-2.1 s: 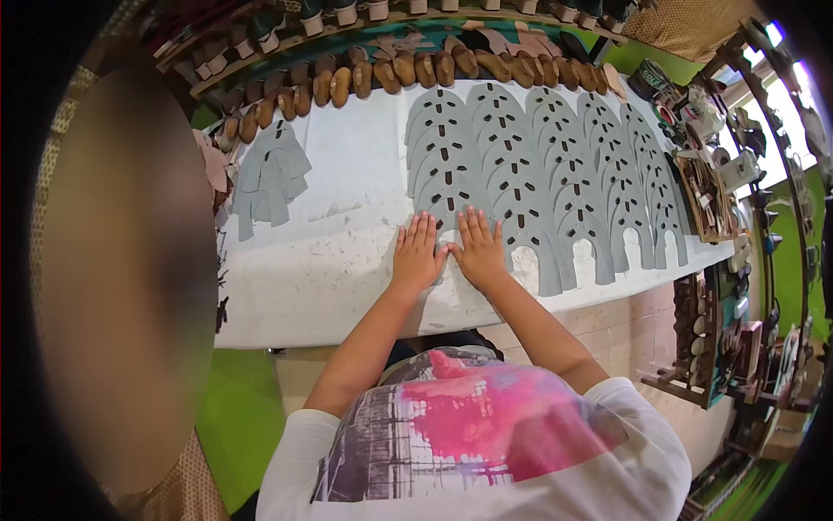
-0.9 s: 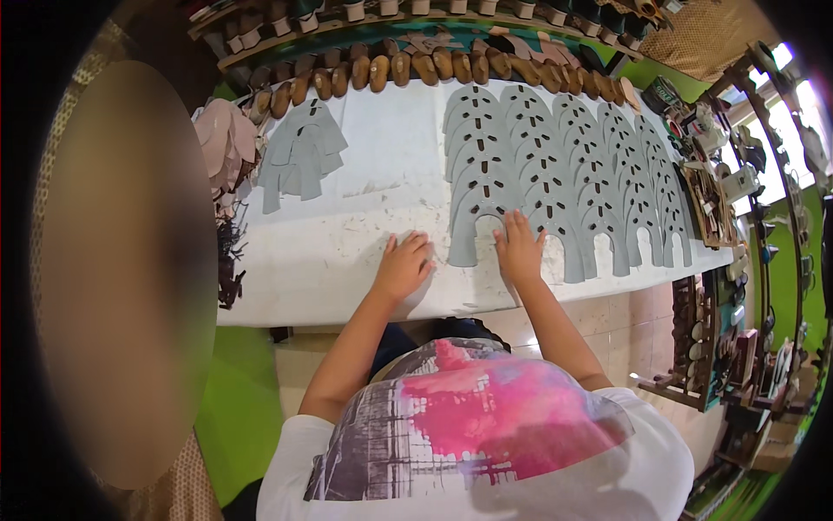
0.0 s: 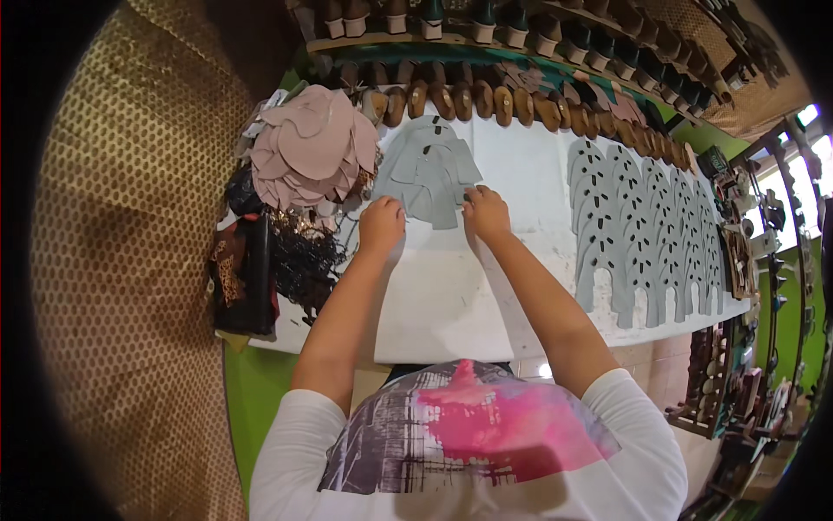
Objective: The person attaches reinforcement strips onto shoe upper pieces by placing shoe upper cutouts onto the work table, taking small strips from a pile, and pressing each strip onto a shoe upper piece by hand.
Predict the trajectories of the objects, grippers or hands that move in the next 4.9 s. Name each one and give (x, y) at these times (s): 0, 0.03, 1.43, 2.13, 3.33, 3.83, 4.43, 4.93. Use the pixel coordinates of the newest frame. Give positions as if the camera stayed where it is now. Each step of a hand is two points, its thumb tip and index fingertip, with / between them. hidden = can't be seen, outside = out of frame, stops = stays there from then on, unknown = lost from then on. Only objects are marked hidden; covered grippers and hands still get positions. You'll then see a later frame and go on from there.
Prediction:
grey U-shaped shoe upper: (426, 162) (426, 161) (440, 262) stops
left hand: (401, 212)/(399, 206) (403, 207)/(400, 199) (437, 312)/(433, 285) (437, 310)/(425, 277) (436, 310)/(423, 278) (437, 289)/(434, 264) (342, 280)/(342, 272) (326, 276)/(326, 272)
right hand: (462, 208)/(462, 196) (464, 202)/(465, 190) (450, 303)/(458, 274) (446, 307)/(462, 273) (440, 270)/(451, 245) (444, 283)/(452, 259) (467, 302)/(475, 277) unknown

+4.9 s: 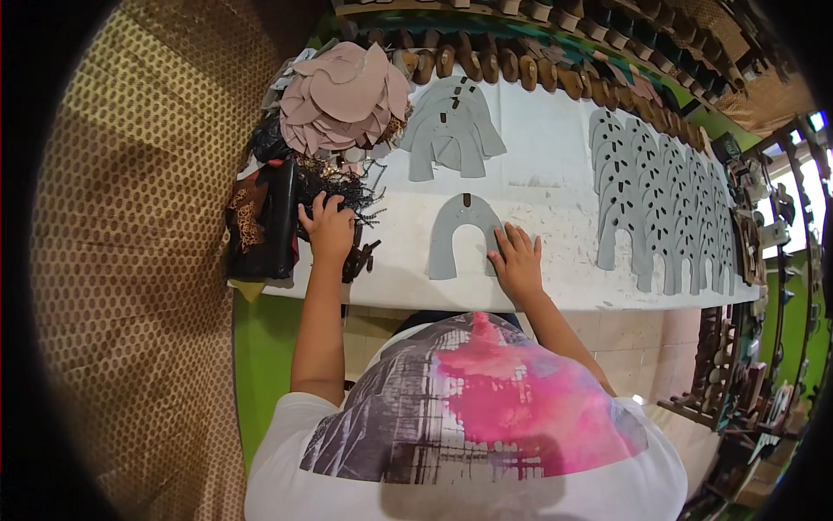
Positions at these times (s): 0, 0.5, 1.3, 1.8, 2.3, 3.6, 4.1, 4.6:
small dark brown reinforcement strip: hidden (452, 227) (478, 229) (480, 220) hidden hidden hidden hidden
left hand: (350, 222)/(350, 218) (448, 228)/(446, 228) (474, 232)/(467, 227) (450, 224)/(447, 200) (462, 215)/(452, 207) (470, 220)/(459, 203) (468, 220)/(453, 213) (479, 239)/(470, 225)

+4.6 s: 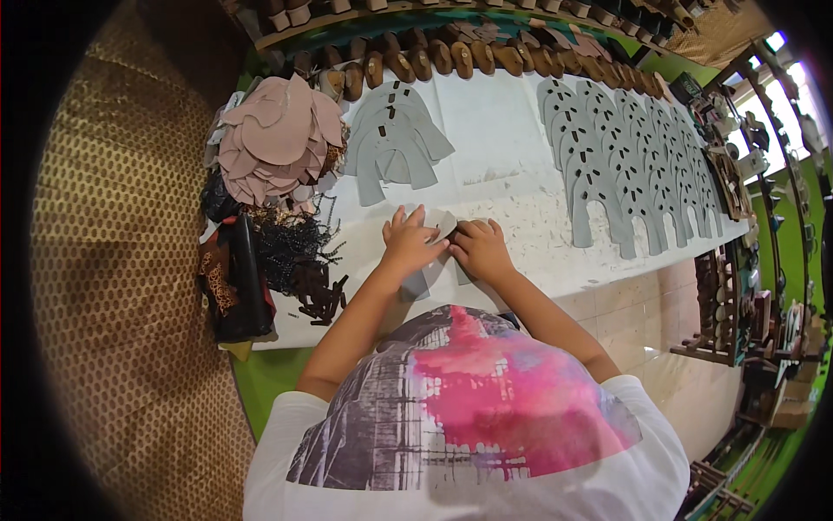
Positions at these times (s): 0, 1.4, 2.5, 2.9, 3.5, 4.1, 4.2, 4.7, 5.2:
left hand: (446, 247)/(434, 234) (431, 230)/(428, 227) (426, 226)/(422, 220) (428, 218)/(419, 215) (445, 237)/(429, 229) (416, 226)/(404, 215) (412, 226)/(400, 212) (431, 240)/(434, 224) (433, 243)/(435, 222)

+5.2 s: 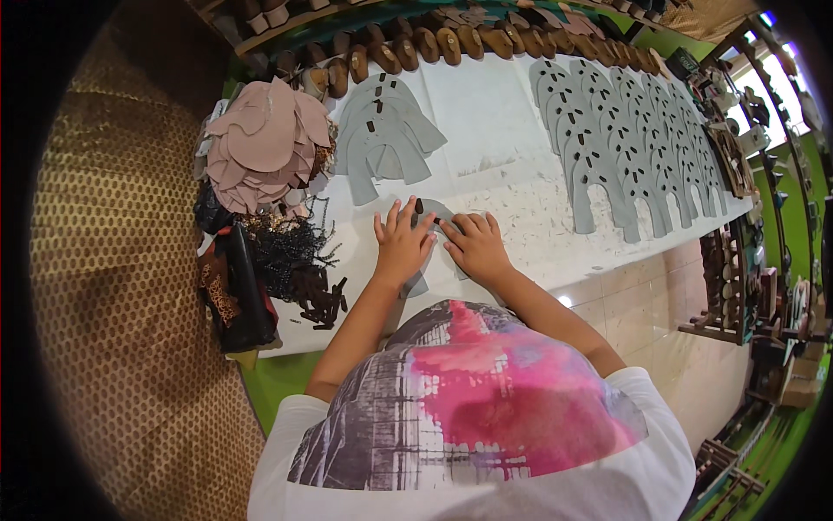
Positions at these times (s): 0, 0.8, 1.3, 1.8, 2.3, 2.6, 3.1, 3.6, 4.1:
left hand: (432, 237)/(433, 216) (417, 223)/(403, 209) (419, 210)/(420, 206) (428, 220)/(427, 217) (423, 217)/(420, 216) (422, 217)/(419, 216) (432, 219)/(412, 211) (422, 216)/(413, 208) (425, 228)/(428, 213)

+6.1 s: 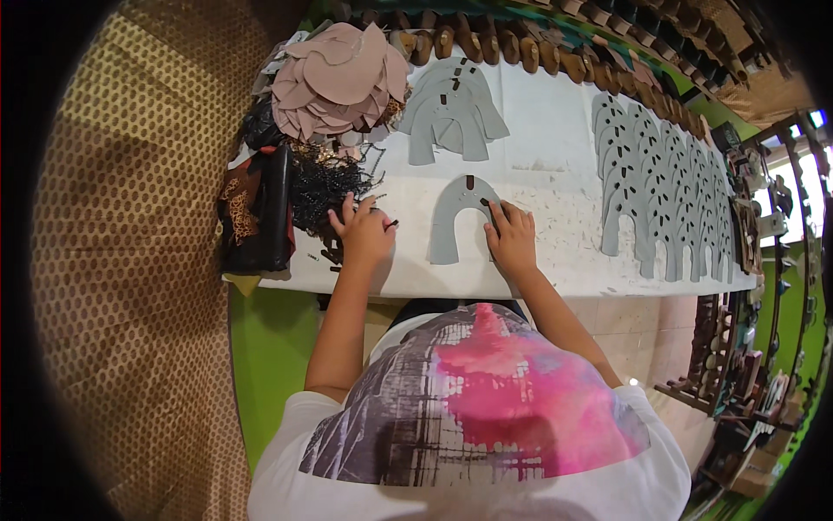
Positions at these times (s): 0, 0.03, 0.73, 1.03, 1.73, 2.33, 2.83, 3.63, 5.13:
small dark brown reinforcement strip: (392, 224) (398, 221) (453, 207) stops
left hand: (390, 231)/(385, 227) (398, 229)/(393, 225) (453, 212)/(451, 206) (453, 221)/(454, 210) (469, 233)/(456, 203) (465, 237)/(455, 208) (466, 235)/(454, 209) (465, 235)/(450, 203) (450, 210)/(447, 206)
right hand: (491, 227)/(497, 203) (490, 227)/(497, 203) (487, 229)/(494, 204) (481, 203)/(490, 177) (458, 204)/(470, 203) (462, 204)/(464, 203) (465, 203)/(469, 199) (454, 184)/(471, 191) (491, 218)/(488, 203)

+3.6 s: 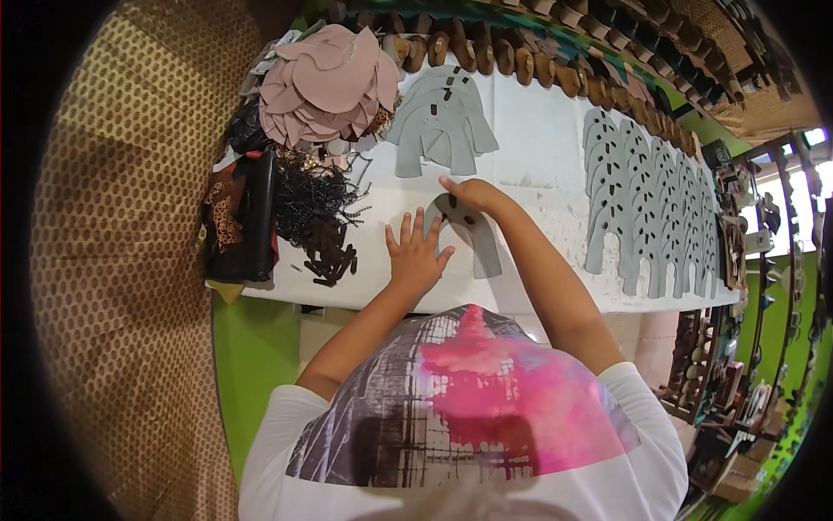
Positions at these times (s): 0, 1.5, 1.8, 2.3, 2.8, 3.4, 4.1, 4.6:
grey U-shaped shoe upper: (454, 212) (455, 208) (454, 209) (455, 209) (453, 209) (456, 210) (464, 216) (589, 259)
small dark brown reinforcement strip: (469, 220) (468, 216) (468, 217) (469, 218) (467, 215) (469, 217) (477, 220) (593, 264)
small dark brown reinforcement strip: (440, 219) (438, 217) (439, 216) (440, 216) (441, 212) (439, 216) (452, 225) (579, 261)
left hand: (450, 249)/(436, 215) (435, 222)/(433, 218) (436, 222)/(433, 218) (440, 232)/(439, 217) (444, 242)/(438, 214) (431, 256)/(415, 223) (448, 250)/(439, 247) (577, 270)/(562, 278)
right hand: (441, 196)/(457, 203) (477, 232)/(474, 217) (477, 233)/(473, 217) (476, 232)/(475, 213) (466, 239)/(470, 216) (476, 255)/(498, 230) (498, 239)/(498, 235) (602, 281)/(600, 267)

